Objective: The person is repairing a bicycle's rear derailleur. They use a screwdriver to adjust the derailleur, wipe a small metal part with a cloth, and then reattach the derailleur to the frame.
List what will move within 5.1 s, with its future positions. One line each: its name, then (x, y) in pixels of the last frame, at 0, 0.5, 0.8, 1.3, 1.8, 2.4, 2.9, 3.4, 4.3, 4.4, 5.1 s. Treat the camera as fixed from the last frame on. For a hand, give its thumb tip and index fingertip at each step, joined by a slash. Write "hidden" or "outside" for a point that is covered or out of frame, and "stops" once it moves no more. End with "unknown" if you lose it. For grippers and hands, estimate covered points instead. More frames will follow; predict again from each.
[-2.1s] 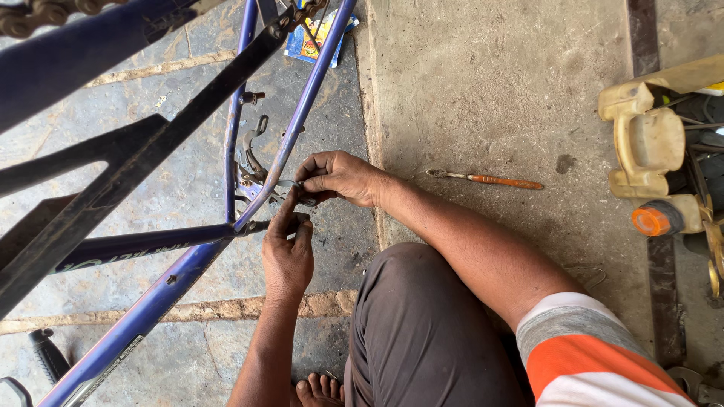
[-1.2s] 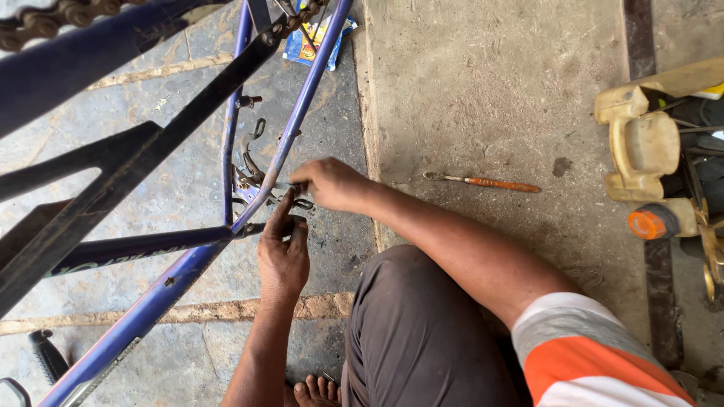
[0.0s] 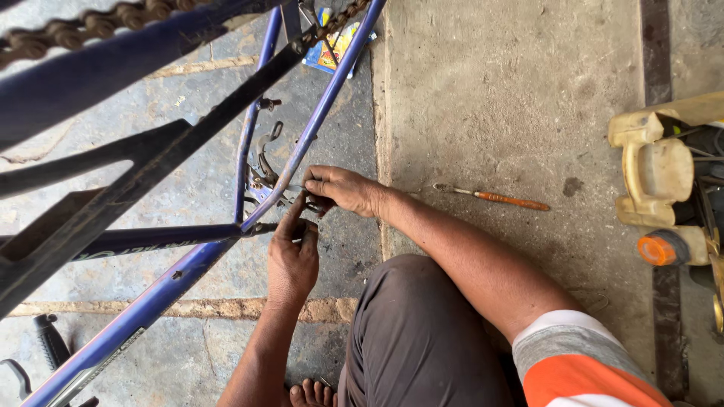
blue bicycle frame: (134, 241) (134, 241) (132, 231) (129, 251) (153, 255) (148, 251) (146, 251) (151, 251) (150, 247) (155, 241) (131, 235)
orange-handled brush: (493, 197) (493, 197) (472, 181) (291, 200) (314, 196) (332, 172) (309, 209) (303, 211) (299, 189) (302, 187) (296, 204)
small silver metal tool: (299, 188) (425, 177) hidden hidden hidden hidden hidden hidden hidden hidden hidden
left hand: (310, 228)/(301, 196) (288, 247)/(281, 218) (231, 262)/(228, 253) (128, 240)/(123, 237) (133, 227)/(156, 241) (136, 226)/(158, 235) (139, 226)/(159, 239) (134, 222)/(155, 236) (137, 220)/(157, 231) (139, 215)/(153, 224) (138, 213)/(129, 216)
right hand: (306, 184)/(305, 194) (428, 180)/(420, 160) (470, 200)/(476, 183) (308, 211)/(300, 203) (324, 202)/(319, 196) (326, 180)/(320, 172) (323, 214)/(324, 210) (314, 208)/(308, 202) (308, 190)/(315, 180) (316, 176)/(315, 170) (308, 207)/(296, 197)

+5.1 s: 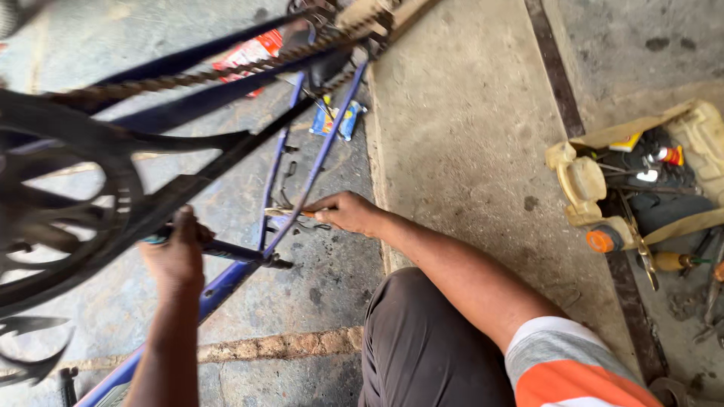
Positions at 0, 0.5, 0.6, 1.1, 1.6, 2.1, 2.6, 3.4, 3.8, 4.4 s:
blue bicycle frame: (170, 235) (148, 205) (156, 204) (183, 207) (223, 201) (317, 166) (160, 265) outside (82, 385) (73, 403)
orange-handled brush: (305, 213) (314, 194) (335, 177) (346, 199) (326, 209) (431, 236) (316, 346) stops
left hand: (185, 209)/(178, 211) (90, 152)/(106, 171) (97, 153)/(114, 165) (129, 150)/(141, 154) (206, 173)/(203, 172) (339, 129)/(334, 105) (140, 224)/(138, 218) outside outside outside
right hand: (315, 216)/(305, 209) (329, 203)/(318, 196) (340, 194)/(331, 189) (359, 200)/(350, 200) (331, 232)/(323, 215) (424, 231)/(425, 218) (299, 326)/(292, 297) (242, 182)/(223, 122) (143, 95)/(119, 47) (136, 170)/(116, 147)

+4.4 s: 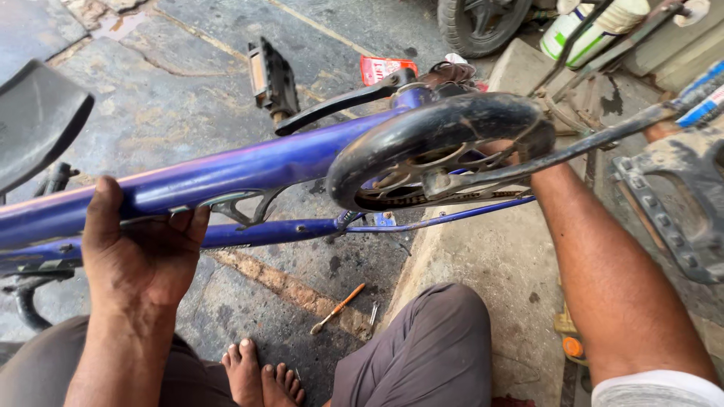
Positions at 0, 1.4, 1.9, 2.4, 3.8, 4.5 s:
blue bicycle frame: (351, 209) (354, 218) (372, 184) (379, 105) (309, 198) (307, 148)
left hand: (102, 180)/(140, 186) (115, 203)/(172, 214) (56, 200)/(144, 205) (31, 195)/(121, 175) (23, 243)/(60, 195) (324, 108)/(269, 38)
right hand: (455, 131)/(453, 113) (395, 199)/(402, 192) (437, 128)/(444, 116) (545, 38)/(568, 37) (407, 205)/(422, 204) (410, 174)/(421, 168)

